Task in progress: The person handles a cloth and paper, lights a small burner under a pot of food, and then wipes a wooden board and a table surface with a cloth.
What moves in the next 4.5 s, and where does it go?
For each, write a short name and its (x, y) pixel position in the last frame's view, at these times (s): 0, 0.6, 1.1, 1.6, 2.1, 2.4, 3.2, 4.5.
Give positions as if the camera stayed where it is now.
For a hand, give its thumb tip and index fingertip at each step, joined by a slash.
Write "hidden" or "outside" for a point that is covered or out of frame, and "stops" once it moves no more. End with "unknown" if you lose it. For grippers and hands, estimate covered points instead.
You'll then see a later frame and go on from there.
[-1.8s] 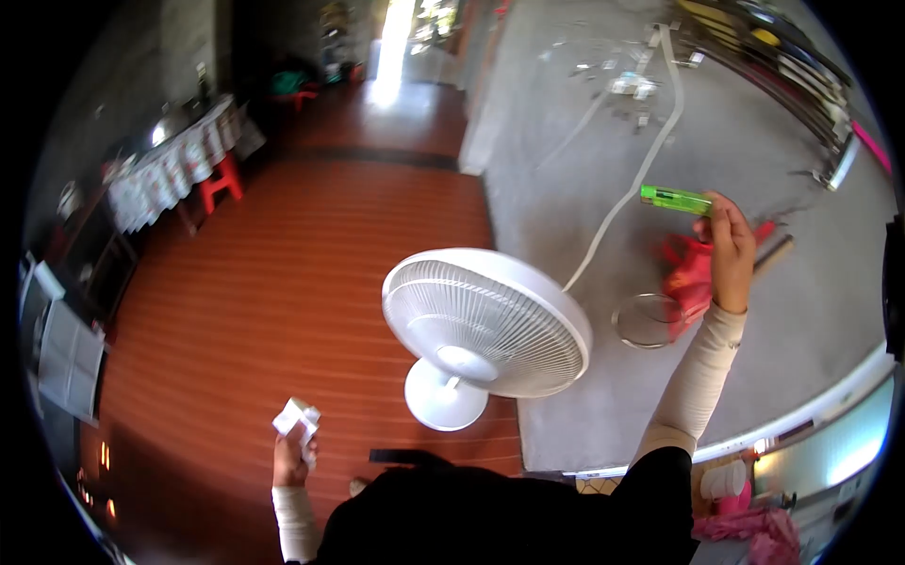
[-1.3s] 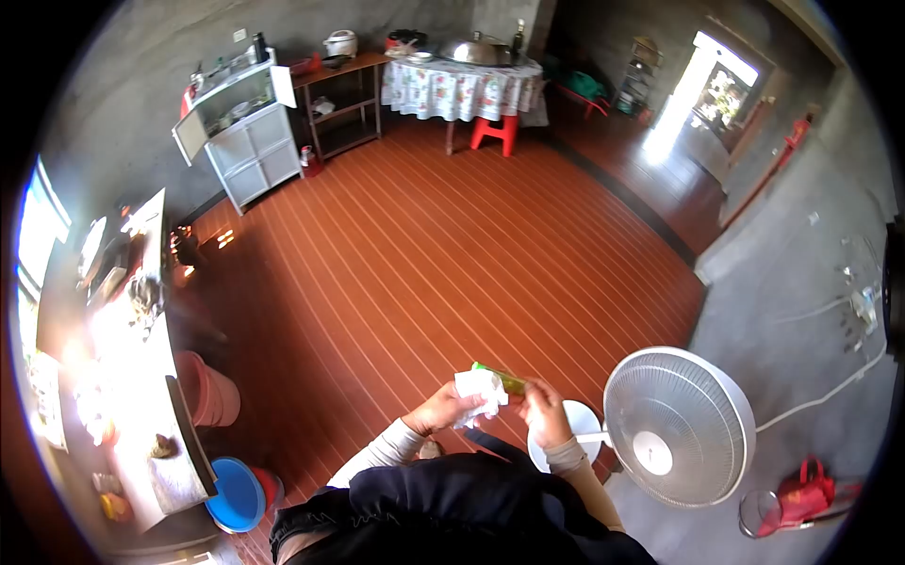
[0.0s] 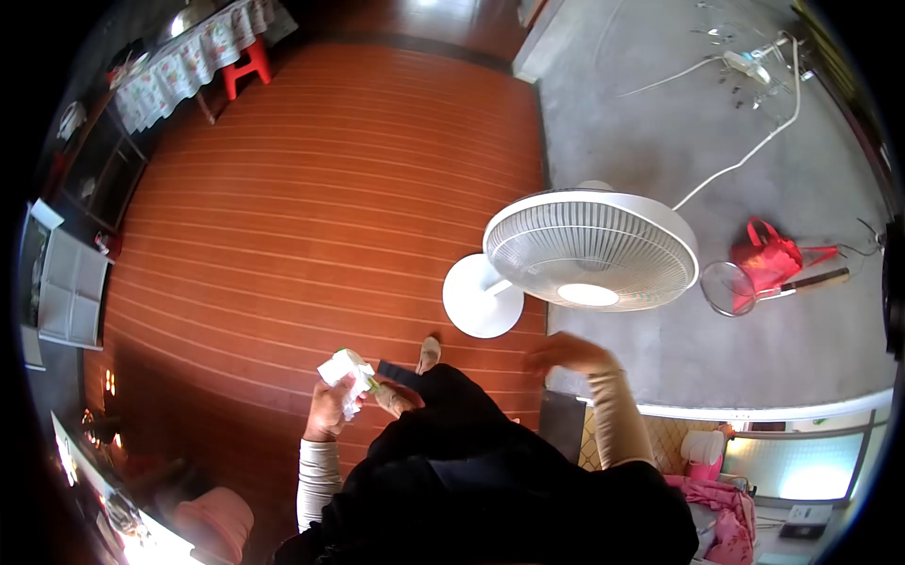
green lighter: (371, 383) (392, 352) (397, 376) (424, 375) (409, 361) (415, 356) (416, 378) (326, 381)
white tissue paper: (345, 371) (365, 345) (359, 371) (393, 363) (381, 356) (386, 350) (384, 373) (291, 378)
small crumpled tissue: (351, 404) (385, 384) (391, 386) (397, 389) (404, 391) (409, 386) (410, 406) (321, 413)
white pedestal fan: (590, 251) (590, 251) (565, 229) (574, 244) (583, 246) (583, 243) (573, 236) (588, 321)
left hand: (350, 371)/(355, 366) (375, 344)/(378, 338) (386, 353)/(389, 344) (391, 361)/(395, 354) (391, 354)/(391, 348) (396, 350)/(396, 345) (394, 373)/(394, 368) (295, 379)/(304, 368)
right hand: (546, 358)/(536, 360) (684, 195)/(677, 194) (640, 185)/(629, 185) (643, 199)/(631, 203) (641, 202)/(634, 201) (635, 215)/(629, 215) (625, 208)/(627, 205) (565, 58)/(539, 31)

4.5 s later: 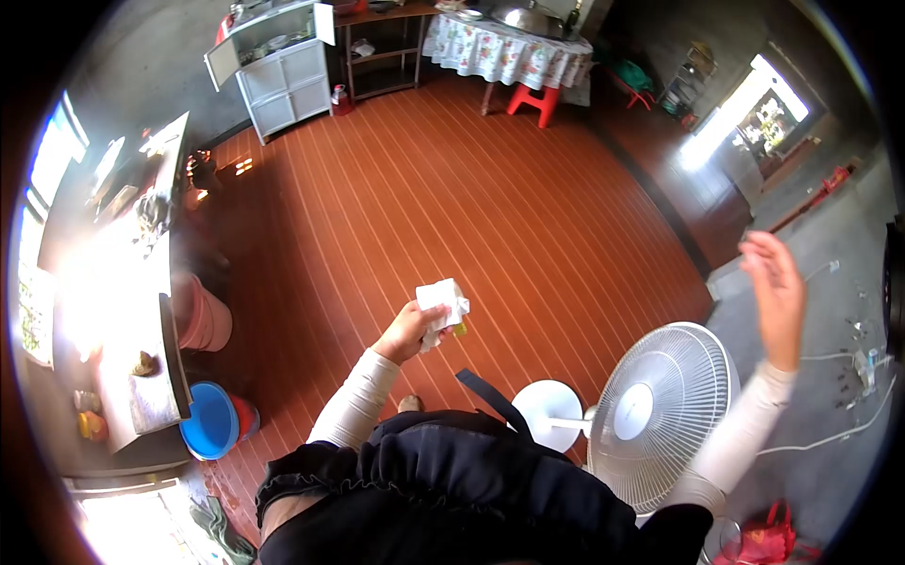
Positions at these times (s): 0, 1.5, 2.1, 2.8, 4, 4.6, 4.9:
green lighter: (458, 328) (475, 91) (474, 42) (470, 23) (440, 5) outside outside
white tissue paper: (441, 301) (457, 94) (457, 42) (458, 25) (431, 7) (423, 2) outside
small crumpled tissue: (430, 339) hidden hidden (438, 42) hidden hidden hidden
left hand: (445, 304)/(454, 306) (457, 94)/(458, 101) (453, 41)/(451, 45) (437, 41)/(438, 41) (410, 36)/(409, 39) (409, 20)/(408, 23) (392, 25)/(390, 26)
right hand: (748, 260)/(746, 240) (467, 93)/(464, 98) (465, 42)/(463, 44) (465, 23)/(463, 26) (436, 6)/(436, 7) outside/(426, 2) outside

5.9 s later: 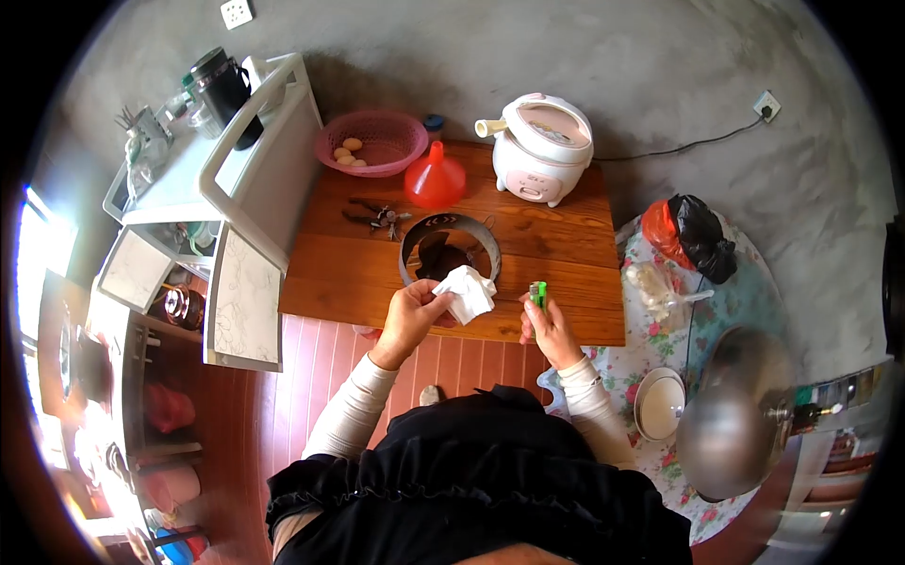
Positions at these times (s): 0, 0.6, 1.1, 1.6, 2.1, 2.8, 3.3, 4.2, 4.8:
green lighter: (539, 297) (520, 300) (506, 295) (496, 291) (493, 290) (493, 286) (527, 295) (581, 404) (627, 501)
white tissue paper: (465, 292) (455, 279) (461, 279) (460, 280) (464, 281) (468, 280) (455, 267) stops
left hand: (451, 295)/(453, 294) (442, 286)/(447, 287) (448, 286)/(451, 284) (449, 287)/(450, 287) (453, 287)/(453, 287) (455, 283)/(456, 284) (443, 267)/(438, 268) (575, 429)/(583, 420) (640, 528)/(638, 524)
right hand: (531, 301)/(520, 307) (539, 283)/(523, 316) (529, 276)/(527, 312) (528, 273)/(525, 310) (528, 274)/(525, 309) (526, 270)/(522, 305) (556, 280)/(538, 317) (610, 403)/(589, 407) (659, 523)/(658, 513)

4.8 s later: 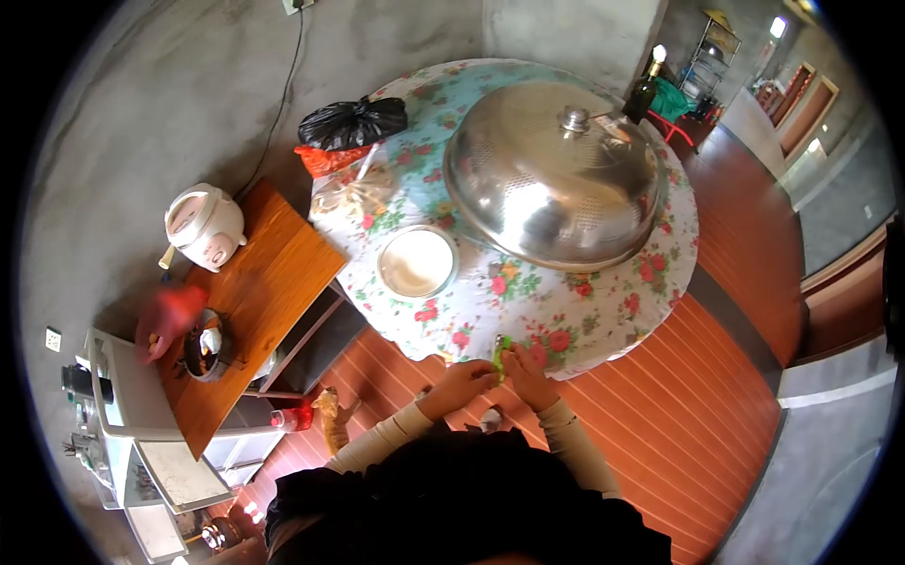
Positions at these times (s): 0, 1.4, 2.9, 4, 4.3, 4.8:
green lighter: (501, 357) (476, 311) stops
domed steel food cover: (554, 172) (549, 173) (628, 122) (537, 158) (534, 165) (545, 154)
brown pot of cooked meat: hidden hidden (600, 208) (529, 316) (485, 335) (384, 397)
left hand: (492, 378)/(495, 374) (476, 307)/(470, 298) (591, 226)/(584, 223) (522, 365)/(511, 347) (485, 389)/(475, 373) (396, 449)/(387, 435)
right hand: (505, 353)/(500, 345) (571, 97)/(585, 88) (671, 70)/(666, 79) (555, 87)/(575, 85) (540, 97)/(562, 93) (484, 135)/(488, 131)

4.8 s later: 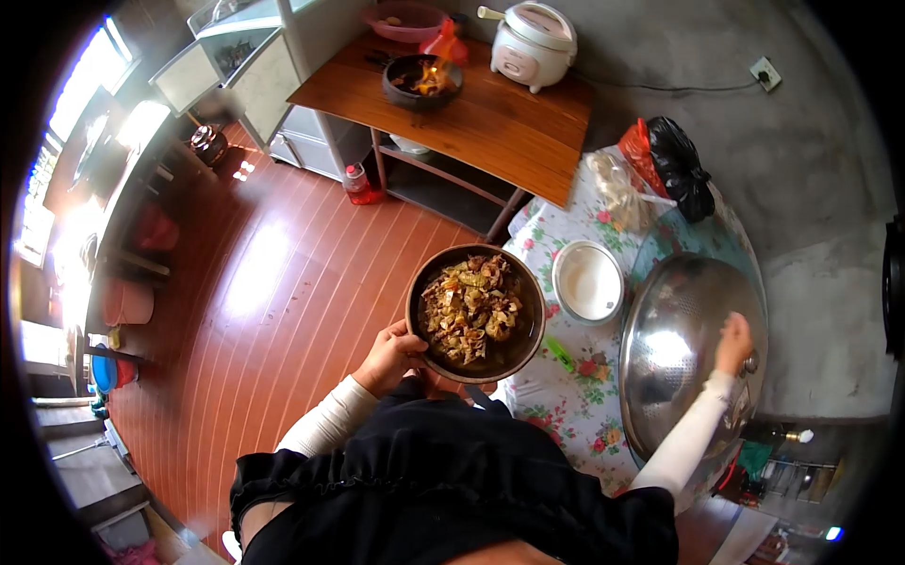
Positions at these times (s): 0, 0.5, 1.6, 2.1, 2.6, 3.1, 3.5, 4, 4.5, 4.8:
brown pot of cooked meat: (475, 312) (392, 257) (434, 161) (447, 152) (454, 129) (456, 125) (451, 83) (454, 86) (457, 100) (444, 60)
left hand: (423, 342)/(432, 325) (332, 279)/(342, 265) (384, 155)/(394, 153) (396, 144)/(405, 142) (401, 111)/(400, 125) (405, 108)/(401, 123) (401, 66)/(400, 74) (403, 74)/(398, 84) (404, 82)/(401, 88) (395, 46)/(389, 55)
right hand: (725, 322)/(727, 323) (462, 254)/(461, 282) (496, 169)/(495, 184) (506, 163)/(504, 178) (512, 138)/(512, 153) (513, 128)/(515, 145) (508, 85)/(514, 105) (511, 91)/(519, 111) (513, 98)/(519, 118) (492, 61)/(501, 82)

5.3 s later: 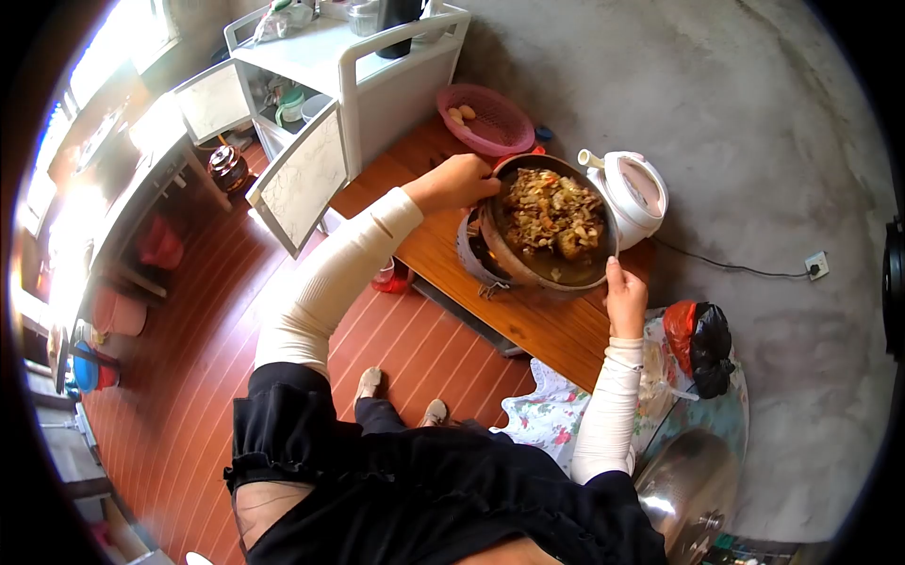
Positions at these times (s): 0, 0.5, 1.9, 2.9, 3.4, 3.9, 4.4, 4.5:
brown pot of cooked meat: (550, 225) (513, 228) (514, 239) stops
red plastic funnel: (534, 150) (534, 150) (534, 150) (533, 170) (513, 92) (495, 108) (465, 92) (465, 92)
left hand: (498, 184)/(489, 190) (487, 171)/(477, 174) (460, 91)/(462, 88) (543, 151)/(549, 150) (519, 77)/(528, 75) (514, 92)/(517, 91) (443, 116)/(448, 94) (410, 181)/(415, 158)
right hand: (613, 259)/(605, 289) (539, 285)/(525, 300) (483, 366)/(473, 378) (428, 449)/(431, 457) (440, 430)/(442, 437) (425, 438)/(429, 447) (433, 409)/(440, 415) (438, 403)/(445, 408)

